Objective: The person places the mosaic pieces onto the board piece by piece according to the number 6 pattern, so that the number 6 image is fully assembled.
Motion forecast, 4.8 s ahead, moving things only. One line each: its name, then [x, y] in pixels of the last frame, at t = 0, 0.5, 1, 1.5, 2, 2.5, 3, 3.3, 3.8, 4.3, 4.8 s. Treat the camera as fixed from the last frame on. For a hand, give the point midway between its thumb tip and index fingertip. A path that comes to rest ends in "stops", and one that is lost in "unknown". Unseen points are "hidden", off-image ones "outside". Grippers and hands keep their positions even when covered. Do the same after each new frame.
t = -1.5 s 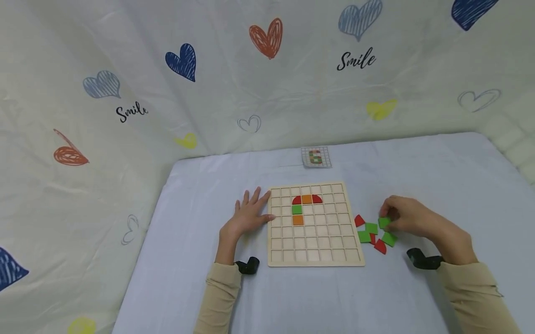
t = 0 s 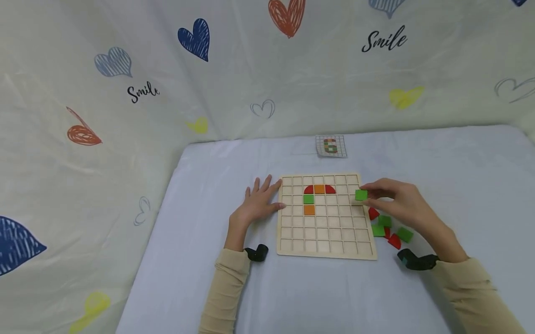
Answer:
green square mosaic tile: [361, 195] [342, 198] [326, 207] [320, 209] stops
right hand: [371, 197] [352, 199] [334, 208] [329, 211] [329, 213] [336, 211] [358, 214] [371, 217] [380, 214] [382, 215] [379, 209]

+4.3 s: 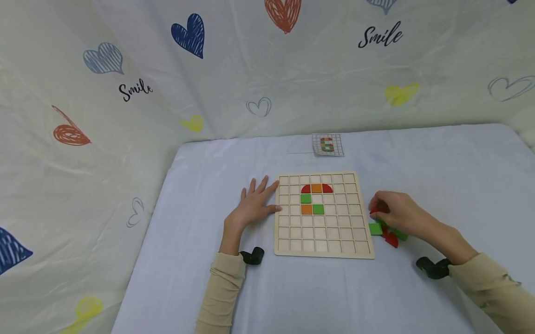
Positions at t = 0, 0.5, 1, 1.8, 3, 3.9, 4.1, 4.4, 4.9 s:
red quarter-circle mosaic tile: [374, 210] [371, 204] [354, 205] [332, 209] stops
right hand: [379, 215] [376, 209] [360, 205] [337, 206] [361, 214] [377, 229] [377, 228] [381, 226] [382, 223]

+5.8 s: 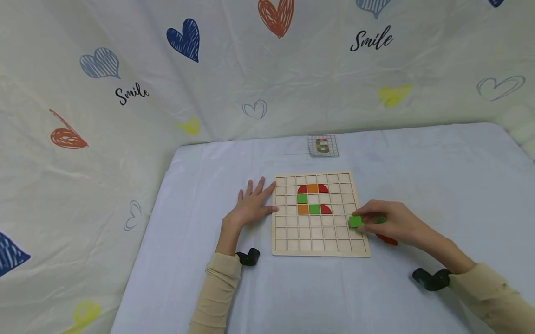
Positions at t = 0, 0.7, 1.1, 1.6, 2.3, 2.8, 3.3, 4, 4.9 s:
green square mosaic tile: [355, 222] [332, 219] stops
red quarter-circle mosaic tile: [391, 241] [391, 241] [391, 241] [391, 241] [391, 241] [387, 236] [387, 235] [387, 235] [365, 232]
right hand: [363, 224] [340, 222] [335, 223] [341, 222] [380, 224] [393, 238] [396, 240] [393, 241] [372, 234]

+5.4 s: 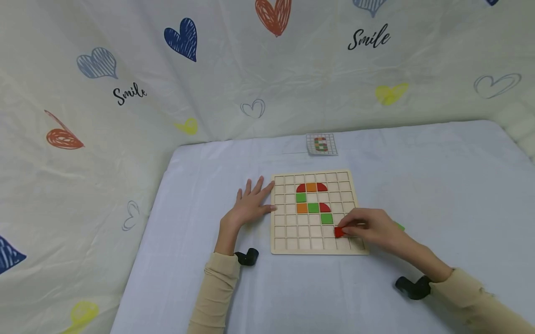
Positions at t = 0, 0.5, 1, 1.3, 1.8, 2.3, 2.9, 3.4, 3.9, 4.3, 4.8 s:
red quarter-circle mosaic tile: [339, 232] [330, 229] stops
green square mosaic tile: [382, 219] [382, 219] [382, 219] [382, 219] [382, 219] [381, 219] [373, 215] [365, 216] [347, 218] [332, 223] [318, 229]
right hand: [349, 231] [339, 229] [340, 230] [352, 229] [382, 223] [387, 223] [381, 217] [376, 217] [356, 219] [342, 227] [326, 233]

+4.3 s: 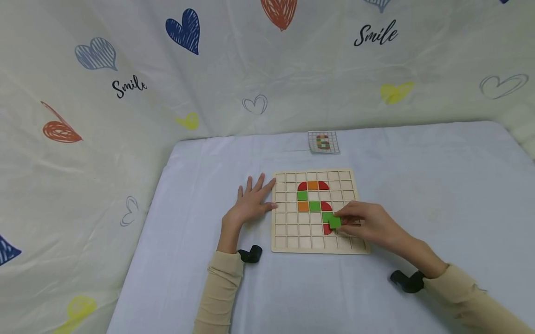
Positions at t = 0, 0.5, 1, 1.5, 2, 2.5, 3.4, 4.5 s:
green square mosaic tile: [334, 223] [320, 228] stops
red quarter-circle mosaic tile: [376, 229] [376, 229] [376, 229] [375, 229] [375, 229] [375, 226] [371, 221] [321, 224]
right hand: [344, 226] [328, 232] [325, 232] [347, 229] [379, 233] [380, 232] [374, 226] [324, 223]

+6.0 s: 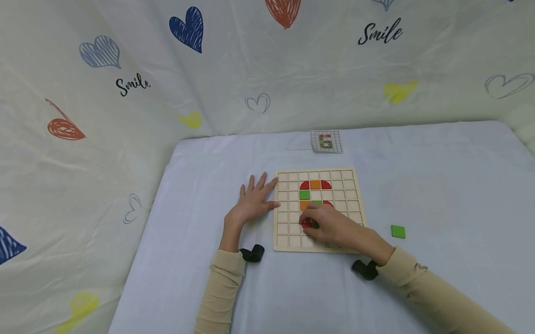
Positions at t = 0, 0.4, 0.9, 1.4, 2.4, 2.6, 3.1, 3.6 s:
green square mosaic tile: [398, 231] [398, 231] [398, 231] [398, 231] [398, 230] [396, 229] [387, 228] [362, 222]
right hand: [310, 229] [324, 224] [351, 229] [384, 231] [402, 233] [398, 233] [393, 230] [369, 225]

